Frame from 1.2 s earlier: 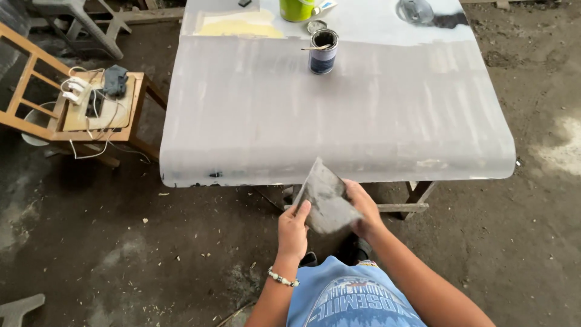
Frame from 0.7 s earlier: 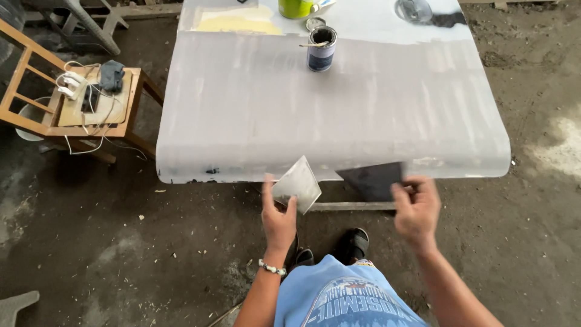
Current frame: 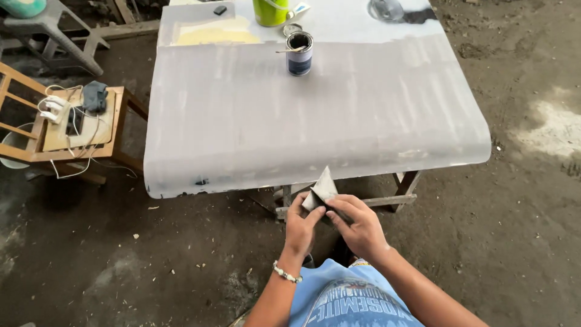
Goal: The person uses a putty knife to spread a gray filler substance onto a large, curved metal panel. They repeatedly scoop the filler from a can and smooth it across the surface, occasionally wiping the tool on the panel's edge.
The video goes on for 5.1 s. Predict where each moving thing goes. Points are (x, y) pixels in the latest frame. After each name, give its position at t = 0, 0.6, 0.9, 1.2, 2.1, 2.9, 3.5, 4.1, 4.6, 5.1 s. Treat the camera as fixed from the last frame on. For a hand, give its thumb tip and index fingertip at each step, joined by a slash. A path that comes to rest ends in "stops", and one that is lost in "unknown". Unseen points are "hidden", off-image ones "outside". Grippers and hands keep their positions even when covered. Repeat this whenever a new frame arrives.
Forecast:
gray filler-coated scraper blade: (323, 186) (302, 193) (311, 182) (305, 179) (293, 183) (295, 179) (284, 170) (289, 169) (287, 138) (298, 91)
dark scraper blade: (314, 202) (304, 214) (303, 205) (304, 202) (291, 207) (302, 199) (289, 200) (288, 191) (295, 150) (306, 104)
left hand: (320, 209)/(318, 195) (270, 183)/(313, 172) (276, 182)/(320, 173) (281, 184)/(313, 169) (285, 195)/(296, 172) (299, 191)/(286, 176) (269, 181)/(287, 169) (281, 177)/(300, 173) (294, 144)/(297, 140) (292, 87)/(303, 88)
right hand: (330, 216)/(328, 203) (320, 238)/(298, 221) (320, 212)/(304, 193) (318, 206)/(303, 187) (303, 198)/(291, 177) (307, 183)/(301, 173) (300, 207)/(287, 186) (304, 199)/(290, 179) (305, 148)/(296, 132) (313, 104)/(303, 92)

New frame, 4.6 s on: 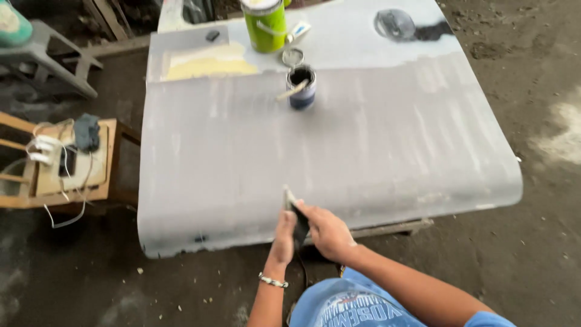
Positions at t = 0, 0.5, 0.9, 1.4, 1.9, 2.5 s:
gray filler-coated scraper blade: (290, 202) (300, 139) (310, 133) (307, 115) (304, 121) (298, 141)
dark scraper blade: (300, 224) (310, 161) (317, 142) (312, 128) (311, 136) (316, 128)
left hand: (298, 213)/(301, 200) (293, 136)/(306, 133) (300, 125)/(313, 128) (302, 117)/(313, 119) (309, 120)/(317, 126) (289, 133)/(290, 136)
right hand: (311, 222)/(300, 202) (319, 159)/(306, 145) (320, 141)/(311, 128) (318, 128)/(310, 118) stops

